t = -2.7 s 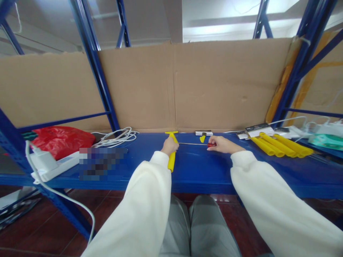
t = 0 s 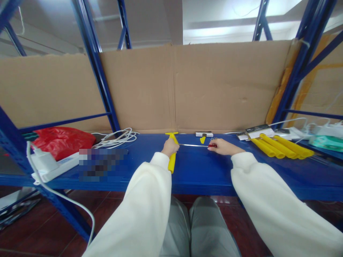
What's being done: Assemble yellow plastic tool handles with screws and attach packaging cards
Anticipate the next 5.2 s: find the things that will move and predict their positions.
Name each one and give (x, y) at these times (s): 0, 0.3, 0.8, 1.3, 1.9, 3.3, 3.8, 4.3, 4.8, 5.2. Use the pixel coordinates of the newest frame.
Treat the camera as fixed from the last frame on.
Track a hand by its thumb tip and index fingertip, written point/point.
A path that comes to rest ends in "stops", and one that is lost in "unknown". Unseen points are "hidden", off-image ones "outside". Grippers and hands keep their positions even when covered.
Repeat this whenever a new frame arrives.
yellow plastic scraper handle: (173, 156) (173, 156) (173, 156) (173, 157) (176, 154) (183, 147) stops
red-handled screwdriver: (203, 146) (205, 146) (211, 145) stops
left hand: (176, 147)/(177, 147) (177, 148)/(178, 148) (178, 147)/(179, 147) (178, 147)/(179, 148) (186, 145)/(185, 142) (187, 148)/(194, 142) stops
right hand: (207, 147)/(209, 150) (208, 147)/(209, 149) (216, 146)/(215, 145) (213, 148)/(214, 147) (213, 148)/(214, 146) (216, 141)/(210, 139) (213, 141)/(208, 141) (212, 143)/(211, 142) (204, 137)/(206, 139) (194, 142)/(197, 143)

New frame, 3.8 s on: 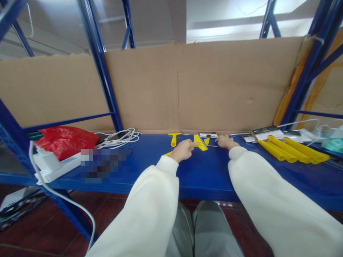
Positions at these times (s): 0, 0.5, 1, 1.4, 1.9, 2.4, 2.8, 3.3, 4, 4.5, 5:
left hand: (192, 148)/(200, 144) (191, 148)/(201, 145) (190, 148)/(199, 144) (190, 148)/(198, 145) (190, 147)/(198, 144) (190, 147)/(197, 144) (190, 147)/(197, 143) (190, 147)/(197, 142) (189, 151)/(198, 144) (191, 142)/(199, 132) (196, 148)/(194, 135)
right hand: (218, 142)/(212, 143) (216, 144)/(215, 144) (208, 139)/(210, 140) (198, 143)/(201, 144) (198, 143)/(201, 145) (197, 144)/(201, 141) (197, 143)/(200, 142) (197, 141)/(201, 138) (198, 144)/(201, 138) (221, 138)/(218, 136) (222, 143)/(215, 141)

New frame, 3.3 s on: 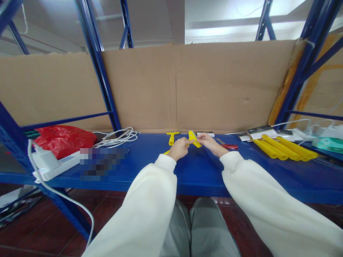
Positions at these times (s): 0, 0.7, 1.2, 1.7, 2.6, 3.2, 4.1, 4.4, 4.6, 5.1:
yellow plastic scraper handle: (183, 146) (183, 147) (183, 142) (185, 151) (188, 154) stops
left hand: (187, 146)/(195, 141) (187, 150)/(195, 143) (188, 141)/(196, 131) (194, 147)/(191, 134) (198, 150)/(196, 138) (194, 150)/(194, 138) (194, 150)/(195, 139) stops
right hand: (195, 140)/(198, 138) (195, 143)/(198, 137) (218, 137)/(215, 135) (219, 142)/(212, 140) unknown

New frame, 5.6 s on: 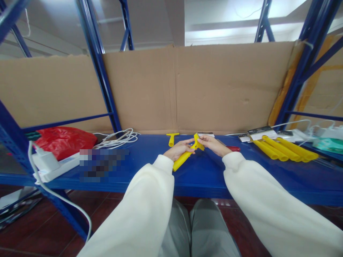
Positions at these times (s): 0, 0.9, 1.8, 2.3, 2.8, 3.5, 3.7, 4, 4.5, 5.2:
yellow plastic scraper handle: (186, 155) (183, 152) (181, 152) (181, 152) (181, 152) (180, 152) (180, 152) (179, 151) stops
red-handled screwdriver: (217, 148) (214, 147) (215, 144) (211, 140) (211, 140) (210, 138) (210, 138) (209, 141) stops
left hand: (195, 151)/(196, 139) (189, 145)/(185, 135) (186, 146)/(182, 136) (186, 147)/(182, 136) (186, 147)/(183, 137) (185, 147)/(182, 136) (186, 147)/(182, 136) (184, 147)/(181, 136) stops
right hand: (195, 140)/(197, 141) (212, 144)/(212, 143) (219, 145)/(219, 145) (214, 143)/(215, 142) (215, 143)/(214, 142) (216, 140)/(215, 140) (216, 139)/(214, 140) (212, 142)/(215, 145) (209, 146)/(216, 143) (209, 145)/(215, 148)

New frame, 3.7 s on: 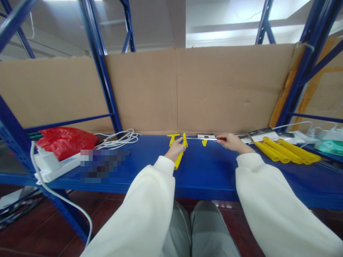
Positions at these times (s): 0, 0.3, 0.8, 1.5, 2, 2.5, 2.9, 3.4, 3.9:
red-handled screwdriver: (211, 139) (210, 142) (208, 142) (208, 142) (207, 142) (207, 143) stops
right hand: (217, 140)/(215, 141) (213, 143)/(216, 146) (210, 147)/(217, 144) (210, 146)/(216, 149) (211, 145)/(213, 146) (211, 145)/(214, 148) (211, 145)/(214, 148) (209, 147)/(214, 150) (208, 148)/(214, 147)

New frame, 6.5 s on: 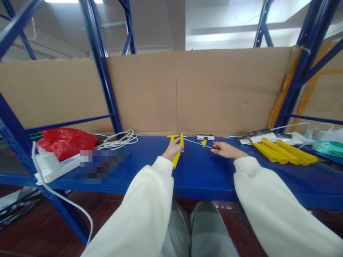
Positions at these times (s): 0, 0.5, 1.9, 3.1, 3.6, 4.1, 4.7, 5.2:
red-handled screwdriver: (206, 146) (212, 145) (216, 150) stops
black and white packaging card: (206, 138) (206, 138) (206, 138) (206, 138) hidden hidden (187, 135) (194, 132)
left hand: (184, 147)/(180, 137) (189, 151)/(185, 139) (188, 152)/(183, 142) (187, 150)/(185, 144) (187, 149)/(185, 142) (185, 145)/(184, 139) (182, 140)/(185, 139) (182, 142)/(181, 141)
right hand: (209, 149)/(213, 152) (217, 148)/(218, 149) (222, 150)/(221, 152) (214, 141)/(211, 140) unknown

